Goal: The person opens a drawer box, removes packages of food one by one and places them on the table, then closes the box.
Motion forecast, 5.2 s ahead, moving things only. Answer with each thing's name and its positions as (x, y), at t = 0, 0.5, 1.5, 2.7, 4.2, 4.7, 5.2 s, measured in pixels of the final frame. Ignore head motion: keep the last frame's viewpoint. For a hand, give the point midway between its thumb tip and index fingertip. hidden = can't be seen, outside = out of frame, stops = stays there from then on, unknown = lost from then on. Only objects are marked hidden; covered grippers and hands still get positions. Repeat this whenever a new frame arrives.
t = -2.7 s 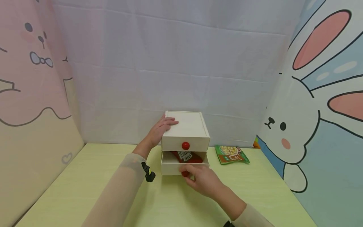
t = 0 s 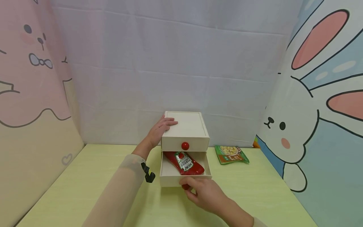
right hand: (182, 188) (182, 191) (181, 201) (185, 179) (191, 181) (193, 177) (198, 173)

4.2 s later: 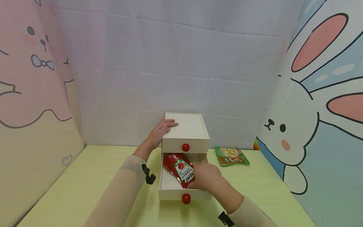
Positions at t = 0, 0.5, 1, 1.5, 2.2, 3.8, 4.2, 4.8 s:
red Heinz ketchup pouch: (183, 171) (183, 171) (184, 170) (185, 169) (185, 167) (227, 162) (243, 159) (261, 156)
right hand: (191, 183) (193, 179) (198, 175) (198, 168) (197, 169) (236, 155) unknown

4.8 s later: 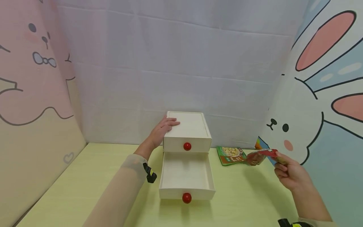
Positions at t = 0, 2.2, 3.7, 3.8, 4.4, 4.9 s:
red Heinz ketchup pouch: (263, 156) hidden (268, 172) stops

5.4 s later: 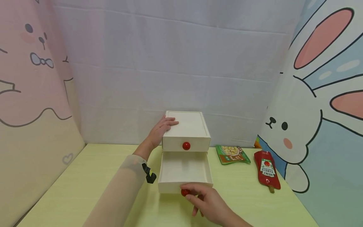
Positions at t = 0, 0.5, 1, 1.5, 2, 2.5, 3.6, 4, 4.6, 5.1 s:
white drawer with red knob: (185, 174) (185, 172) (185, 169) (184, 166) (183, 164) (180, 162) (179, 158) stops
right hand: (182, 192) (181, 187) (181, 181) (181, 176) (181, 170) (181, 165) (181, 159) (181, 160) (179, 172) (181, 174)

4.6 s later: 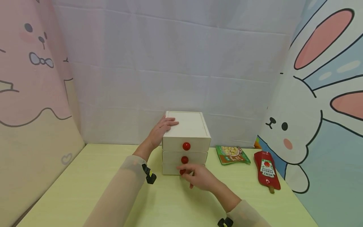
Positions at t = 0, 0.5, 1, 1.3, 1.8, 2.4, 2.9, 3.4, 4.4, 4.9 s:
white drawer with red knob: (176, 170) (176, 170) (176, 170) (176, 170) (176, 169) (176, 169) (176, 169) (177, 171) (176, 181) (176, 183)
right hand: (179, 172) (181, 175) (179, 174) (179, 174) (179, 175) (179, 174) (179, 175) (179, 177) (180, 190) (180, 192)

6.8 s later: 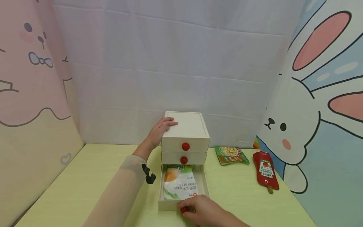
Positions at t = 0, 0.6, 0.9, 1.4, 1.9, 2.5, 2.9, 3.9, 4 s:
white drawer with red knob: (177, 201) (177, 206) (177, 208) (177, 209) (181, 208) stops
right hand: (179, 215) (179, 220) (179, 222) (179, 224) (183, 209) (194, 189) (193, 196) (193, 193) (193, 191)

